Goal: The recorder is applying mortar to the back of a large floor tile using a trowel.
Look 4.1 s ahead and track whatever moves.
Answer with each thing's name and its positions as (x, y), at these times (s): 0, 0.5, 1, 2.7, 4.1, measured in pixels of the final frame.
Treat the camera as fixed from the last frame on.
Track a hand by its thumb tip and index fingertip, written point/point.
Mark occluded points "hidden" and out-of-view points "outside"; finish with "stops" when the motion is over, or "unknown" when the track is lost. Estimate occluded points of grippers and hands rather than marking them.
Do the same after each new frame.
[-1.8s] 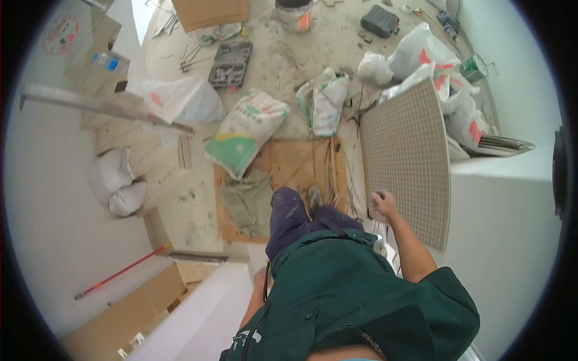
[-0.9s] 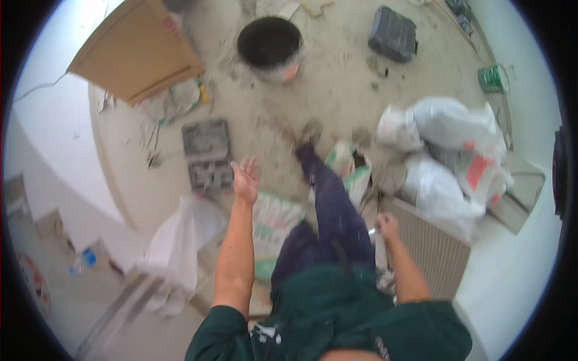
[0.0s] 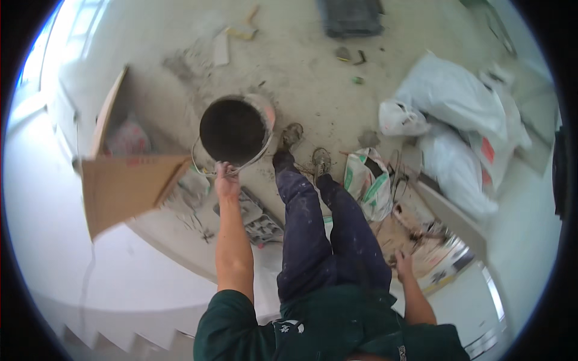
white and orange mortar bucket: (237, 129) (245, 124) (282, 136) (436, 266) (481, 254)
left hand: (222, 163)/(221, 161) (212, 120)/(215, 127) (232, 141)/(227, 134) (440, 268)/(438, 265) (481, 255)/(482, 255)
right hand: (398, 251)/(399, 250) (350, 280)/(347, 280) (304, 325)/(300, 324) (358, 309)/(355, 308) (431, 319)/(429, 319)

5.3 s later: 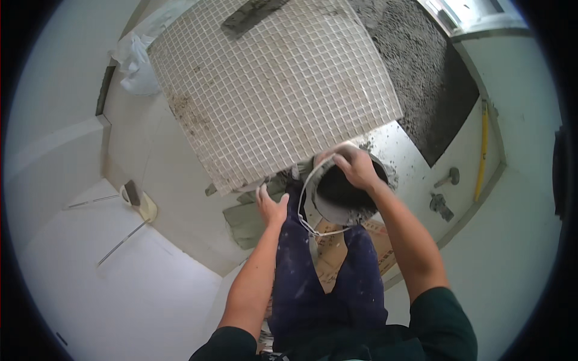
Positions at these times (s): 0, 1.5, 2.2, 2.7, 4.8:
flat steel trowel: (253, 13) (360, 201) (356, 191) (349, 186) (343, 196)
left hand: (284, 196)/(261, 185) (273, 202)/(268, 183) (292, 243)/(284, 224) (294, 241)/(285, 224) (299, 233)/(290, 218)
right hand: (336, 158)/(339, 155) (348, 198)/(353, 204) (343, 175)/(344, 181) (340, 172)/(339, 178) (335, 184)/(334, 189)

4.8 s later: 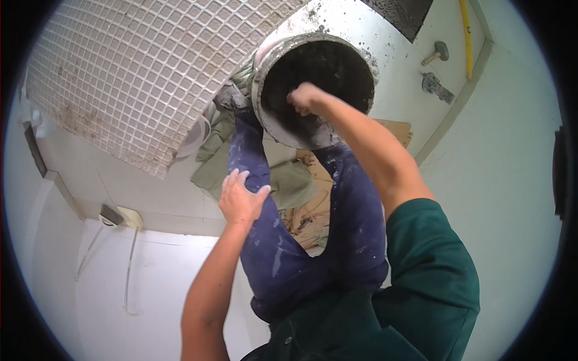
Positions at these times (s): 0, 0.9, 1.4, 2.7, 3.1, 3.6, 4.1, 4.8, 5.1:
flat steel trowel: (303, 110) (324, 101) (332, 104) (305, 96) (312, 125) (290, 120) (292, 108) (321, 105) (178, 7)
right hand: (287, 96)/(289, 103) (309, 86)/(318, 100) (320, 125)/(323, 123) (289, 116)/(289, 115) (304, 123)/(309, 126) (285, 111)/(288, 113) (286, 98)/(285, 94) (319, 135)/(323, 125) (172, 51)/(179, 37)

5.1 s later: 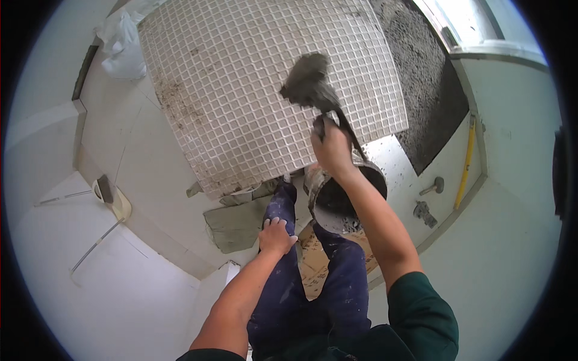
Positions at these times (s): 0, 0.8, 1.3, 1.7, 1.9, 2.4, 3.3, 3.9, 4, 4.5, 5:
flat steel trowel: (332, 108) (382, 188) (324, 210) (322, 204) (320, 202) (337, 196) (361, 111) (353, 118) (369, 175) (337, 192) (330, 191)
left hand: (294, 237)/(283, 223) (294, 238)/(283, 223) (289, 250)/(280, 234) (285, 248)/(277, 232) (286, 247)/(277, 230) (290, 251)/(281, 235) (291, 234)/(281, 220) (295, 235)/(284, 220) (294, 237)/(283, 222) (283, 246)/(274, 230) unknown
right hand: (314, 131)/(320, 125) (369, 215)/(376, 208) (320, 188)/(325, 194) (320, 189)/(323, 195) (320, 187)/(320, 193) (334, 191)/(335, 189) (343, 132)/(350, 132) (329, 149)/(338, 144) (346, 202)/(354, 198) (333, 176)/(332, 182) (330, 176)/(329, 180)

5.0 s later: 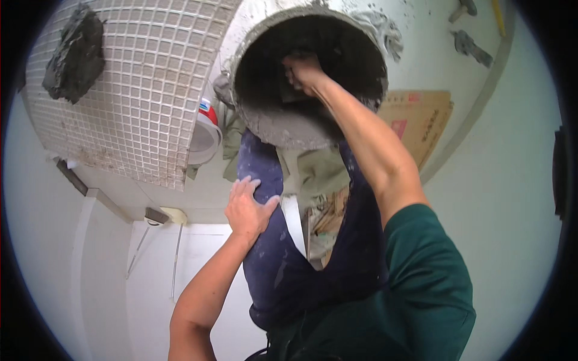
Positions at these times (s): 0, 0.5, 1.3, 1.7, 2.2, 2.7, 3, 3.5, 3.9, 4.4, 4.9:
flat steel trowel: (298, 81) (304, 80) (85, 20) (76, 37) (325, 104) (297, 88) (306, 74) (326, 107) (69, 34) (88, 49) (374, 138)
right hand: (282, 64)/(286, 70) (298, 92)/(303, 96) (95, 43)/(101, 26) (94, 68)/(103, 52) (317, 107)/(329, 128) (276, 66)/(281, 76) (291, 73)/(295, 69) (323, 153)/(325, 137) (77, 53)/(80, 35) (111, 101)/(117, 80) (349, 172)/(361, 168)

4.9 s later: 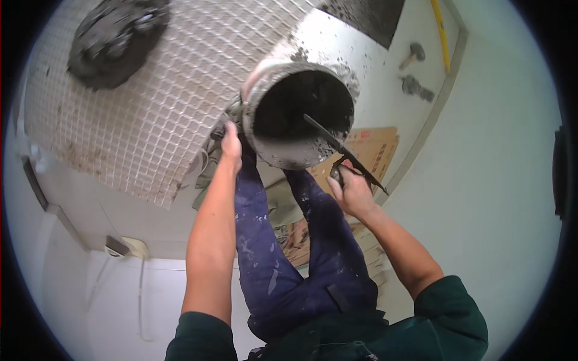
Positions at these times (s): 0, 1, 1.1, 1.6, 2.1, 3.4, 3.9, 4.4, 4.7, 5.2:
white and orange mortar bucket: (298, 114) (301, 129) (299, 147) (341, 198) (367, 197) (364, 171) stops
flat steel trowel: (345, 155) (370, 258) (371, 265) (352, 268) (324, 286) (402, 176) (148, 0) (113, 46) outside (192, 27)
left hand: (227, 120)/(233, 121) (298, 153)/(298, 185) (302, 175)/(299, 205) (364, 226)/(363, 237) (377, 234)/(377, 234) (215, 174)/(187, 171) (165, 184)/(148, 194) (215, 196)/(202, 202) (247, 200)/(234, 204) (303, 173)/(260, 181)
right hand: (329, 181)/(337, 178) (360, 263)/(362, 263) (360, 269)/(362, 270) (343, 275)/(344, 275) (317, 290)/(317, 290) (388, 197)/(391, 190) (132, 14)/(159, 1) (101, 41)/(129, 32) outside (198, 9)/(219, 24)

